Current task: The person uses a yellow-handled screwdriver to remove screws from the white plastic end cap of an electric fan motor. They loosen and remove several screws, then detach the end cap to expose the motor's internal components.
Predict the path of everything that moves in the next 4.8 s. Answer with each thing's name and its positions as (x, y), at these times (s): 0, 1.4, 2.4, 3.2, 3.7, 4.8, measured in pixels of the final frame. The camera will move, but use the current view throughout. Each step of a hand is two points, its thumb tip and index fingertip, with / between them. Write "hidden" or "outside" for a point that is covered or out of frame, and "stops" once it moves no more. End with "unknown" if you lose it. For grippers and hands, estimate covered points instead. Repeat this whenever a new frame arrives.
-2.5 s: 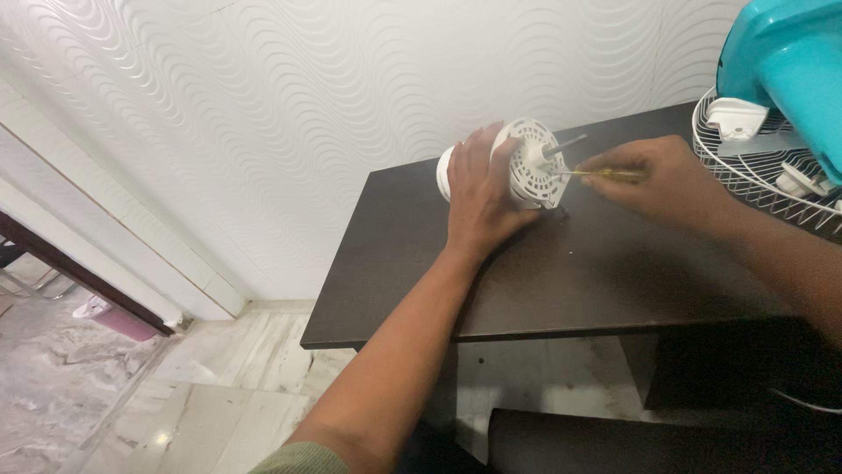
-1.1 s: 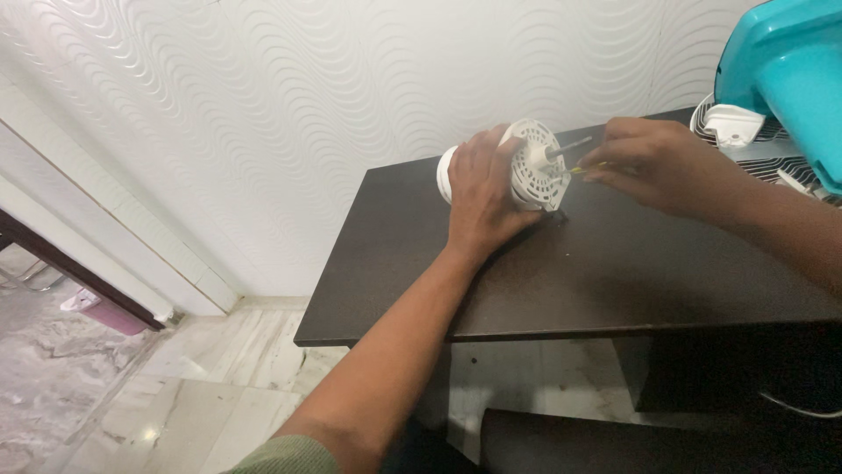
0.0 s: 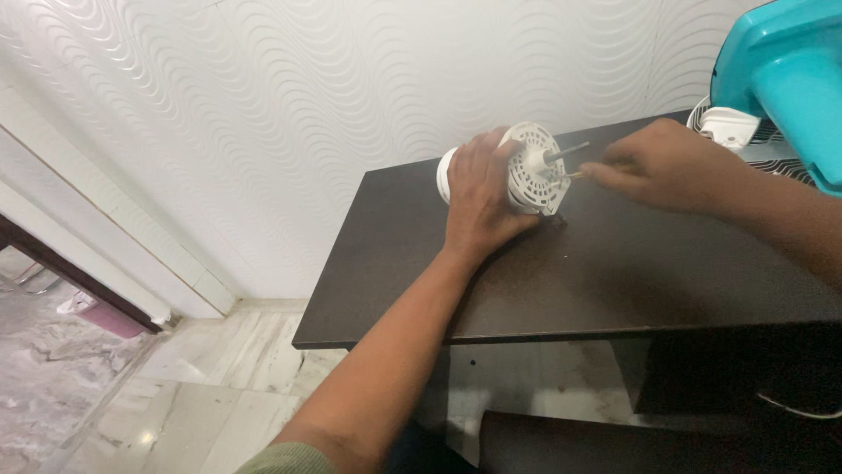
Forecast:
yellow-handled screwdriver: (579, 174) (602, 166) (602, 165) (606, 164) (602, 166) (580, 169)
right hand: (597, 180)/(617, 179) (588, 185)/(599, 156) (589, 182)/(598, 166) (593, 181)/(594, 167) (588, 180)/(593, 166) (589, 169)/(605, 170)

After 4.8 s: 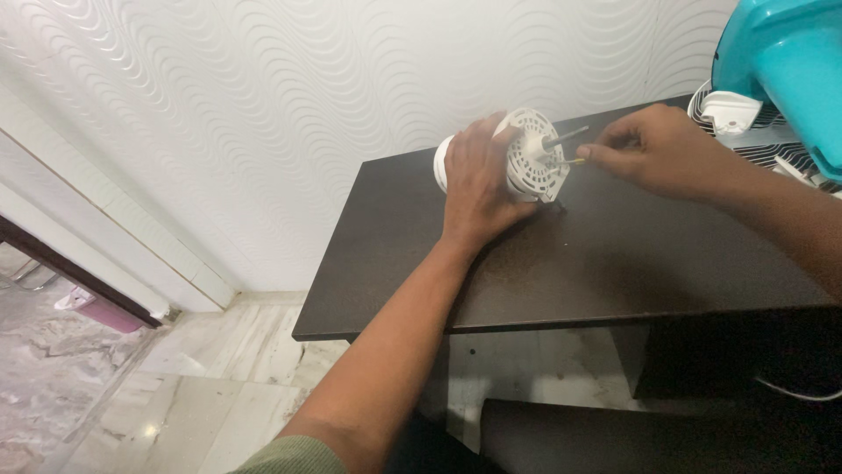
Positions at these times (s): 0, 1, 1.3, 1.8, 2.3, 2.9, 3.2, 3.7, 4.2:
yellow-handled screwdriver: (580, 161) (586, 159) (603, 157) (603, 160) (604, 158) (583, 161) (602, 156) (602, 158) (587, 171)
right hand: (589, 161)/(605, 162) (591, 161)/(600, 159) (586, 176)/(595, 163) (588, 175)/(600, 164) (589, 174)/(598, 162) (590, 157)/(604, 162) (585, 172)/(595, 161) (590, 173)/(596, 160) (586, 182)/(590, 174)

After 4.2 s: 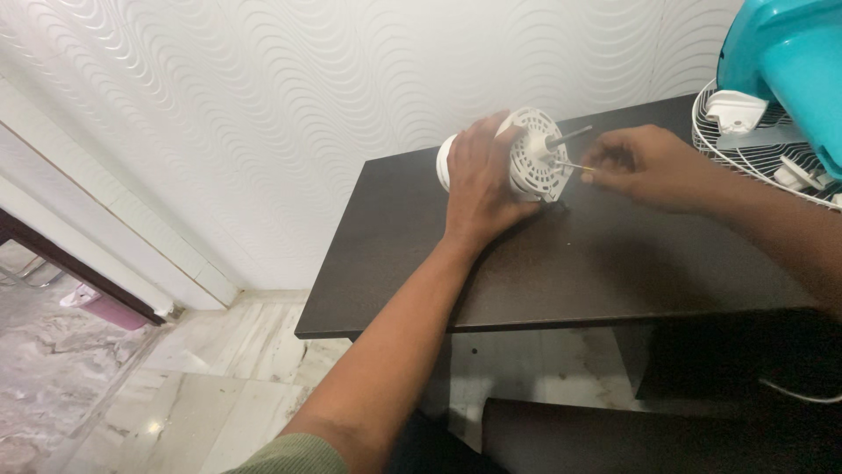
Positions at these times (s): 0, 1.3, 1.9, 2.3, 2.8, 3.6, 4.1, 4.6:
yellow-handled screwdriver: (589, 169) (588, 152) (589, 148) (594, 146) (604, 149) (604, 139) (632, 155) (624, 158)
fan motor with white vented end cap: (537, 154) (536, 155) (535, 156) (541, 156) (539, 156) (540, 154) (517, 150) (516, 150)
white plastic motor housing: (463, 161) (465, 161) (464, 162) (468, 161) (466, 159) (465, 159) (446, 162) (445, 162)
left hand: (547, 201)/(519, 125) (547, 203)/(521, 125) (545, 205)/(521, 126) (548, 208)/(523, 126) (552, 203)/(525, 124) (554, 201)/(525, 123) (530, 192)/(500, 122) (530, 194)/(498, 122)
right hand: (589, 180)/(593, 172) (556, 170)/(554, 151) (557, 172)/(553, 150) (563, 175)/(560, 153) (560, 173)/(564, 158) (575, 159)/(578, 151) (620, 170)/(620, 165) (622, 185)/(623, 181)

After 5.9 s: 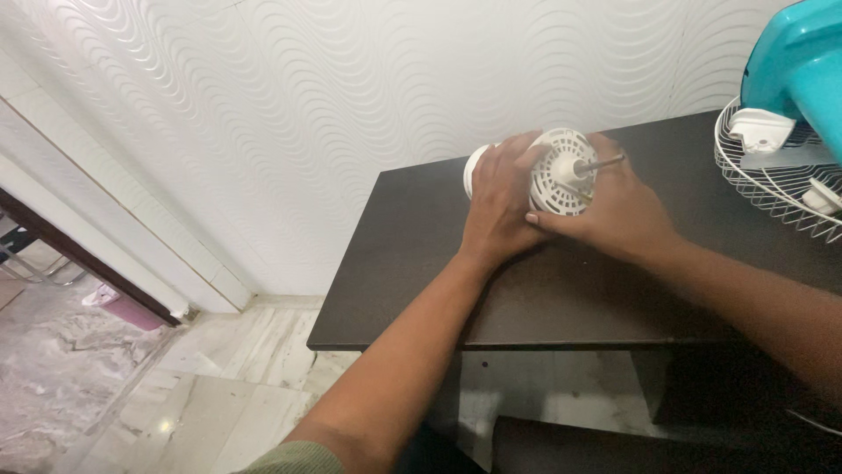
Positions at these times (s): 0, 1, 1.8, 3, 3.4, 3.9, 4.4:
yellow-handled screwdriver: (579, 195) hidden (614, 225) hidden (615, 249) hidden hidden
fan motor with white vented end cap: (562, 171) (582, 164) (575, 170) (575, 193) (578, 184) (530, 191) (514, 193)
white plastic motor housing: (491, 174) (499, 170) (445, 174) (460, 145) (479, 113) hidden hidden
left hand: (569, 219)/(543, 146) (549, 213)/(510, 129) (497, 219)/(478, 135) (469, 176)/(459, 115) (501, 112)/(476, 101) unknown
right hand: (536, 224)/(590, 140) (563, 199)/(620, 133) (592, 168)/(600, 144) (567, 210)/(602, 155) (571, 206)/(603, 149) (538, 198)/(564, 163) (522, 200)/(542, 165)

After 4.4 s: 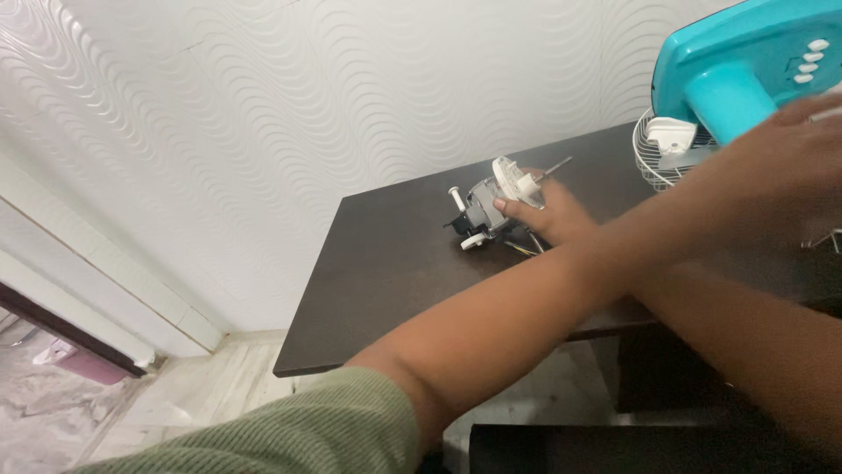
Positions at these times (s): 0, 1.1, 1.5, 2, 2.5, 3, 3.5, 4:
yellow-handled screwdriver: hidden (552, 187) (554, 186) (558, 183) (566, 176) (591, 128) (556, 174) (565, 178)
fan motor with white vented end cap: (495, 201) (499, 179) (492, 175) (495, 173) (503, 175) (510, 179) stops
right hand: (500, 207)/(521, 176) (535, 195)/(555, 178) (558, 200)/(549, 174) (551, 186)/(546, 174) (559, 182)/(565, 169) (608, 142)/(607, 143) (553, 176)/(556, 169) (563, 178)/(569, 177)

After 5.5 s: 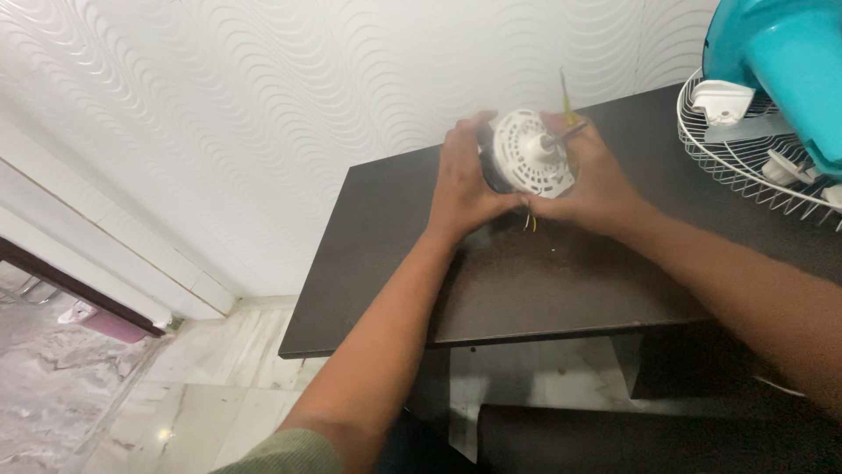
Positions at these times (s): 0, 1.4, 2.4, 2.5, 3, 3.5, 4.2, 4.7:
yellow-handled screwdriver: (568, 108) (532, 187) (521, 191) (521, 190) (522, 190) (532, 191) stops
fan motor with white vented end cap: (522, 154) (475, 167) (483, 169) stops
left hand: (542, 201)/(496, 119) (491, 180)/(460, 134) (492, 183)/(472, 141) (492, 186)/(472, 142) (497, 185)/(468, 145) (495, 183)/(469, 142) (494, 182)/(472, 140) (497, 184)/(473, 135)
right hand: (527, 210)/(543, 120) (526, 193)/(531, 188) (530, 189)/(539, 200) (533, 189)/(541, 208) (528, 197)/(532, 187) stops

